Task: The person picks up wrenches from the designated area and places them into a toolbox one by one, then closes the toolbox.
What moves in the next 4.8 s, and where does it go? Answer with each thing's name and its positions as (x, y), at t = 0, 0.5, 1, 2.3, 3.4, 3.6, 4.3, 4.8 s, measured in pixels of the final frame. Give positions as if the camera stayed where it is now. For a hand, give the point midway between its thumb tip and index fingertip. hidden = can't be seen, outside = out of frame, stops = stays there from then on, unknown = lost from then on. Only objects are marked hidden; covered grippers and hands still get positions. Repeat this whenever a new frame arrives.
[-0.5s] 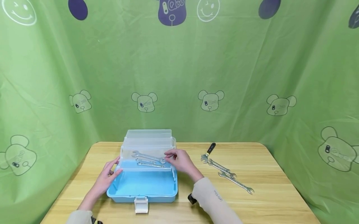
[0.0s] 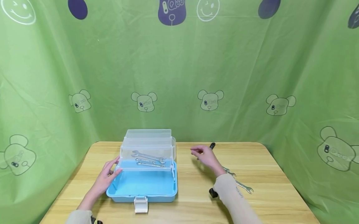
black-handled adjustable wrench: (211, 147) (208, 153) (209, 155) (207, 153) (204, 149) (202, 148) (199, 148) (195, 150)
right hand: (200, 149) (220, 146) (222, 153) (221, 153) (218, 151) (217, 151) (213, 150) (209, 151)

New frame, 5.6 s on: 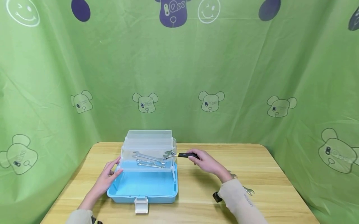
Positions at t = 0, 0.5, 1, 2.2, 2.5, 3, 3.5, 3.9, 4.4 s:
black-handled adjustable wrench: (181, 155) (174, 155) (167, 155) (162, 154) (161, 154) (159, 152) (157, 152) (156, 152) (152, 152)
right hand: (196, 155) (189, 155) (183, 155) (176, 154) (178, 153) (177, 153) stops

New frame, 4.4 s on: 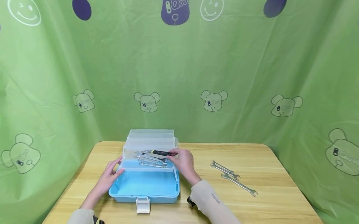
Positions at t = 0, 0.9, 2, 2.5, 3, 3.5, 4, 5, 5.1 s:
right hand: (177, 154) (175, 154) (175, 153) (175, 154) (198, 152) (236, 164) (241, 172) (244, 175) (243, 175)

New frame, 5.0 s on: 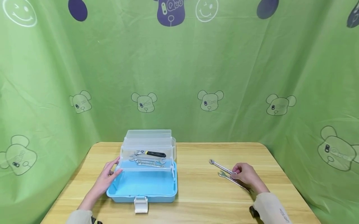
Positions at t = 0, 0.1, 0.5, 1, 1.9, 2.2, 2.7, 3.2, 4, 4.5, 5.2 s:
medium silver open-end wrench: (223, 168) (222, 168) (223, 167) (223, 164) (216, 159) (214, 155) (214, 154) (212, 154) (195, 150) (178, 146) (163, 145)
right hand: (240, 173) (240, 173) (237, 169) (235, 163) (230, 159) (229, 158) (229, 158) (228, 158) (210, 151) (192, 147) (177, 144)

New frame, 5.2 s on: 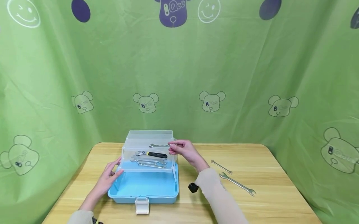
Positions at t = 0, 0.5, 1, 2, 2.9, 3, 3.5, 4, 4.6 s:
medium silver open-end wrench: (164, 146) (163, 145) (160, 142) (154, 145) stops
right hand: (179, 144) (176, 142) (174, 141) (171, 142) (174, 144) (175, 143) (212, 148) (239, 162) (237, 167)

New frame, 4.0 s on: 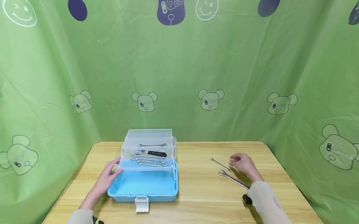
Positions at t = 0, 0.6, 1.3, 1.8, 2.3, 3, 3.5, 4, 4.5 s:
small thin silver wrench: (221, 164) (221, 164) (222, 164) (221, 164) (222, 158) (217, 154) (212, 148) (206, 146) (190, 142)
right hand: (238, 160) (236, 165) (237, 167) (237, 166) (234, 157) (232, 153) (229, 149) (221, 146) (207, 142)

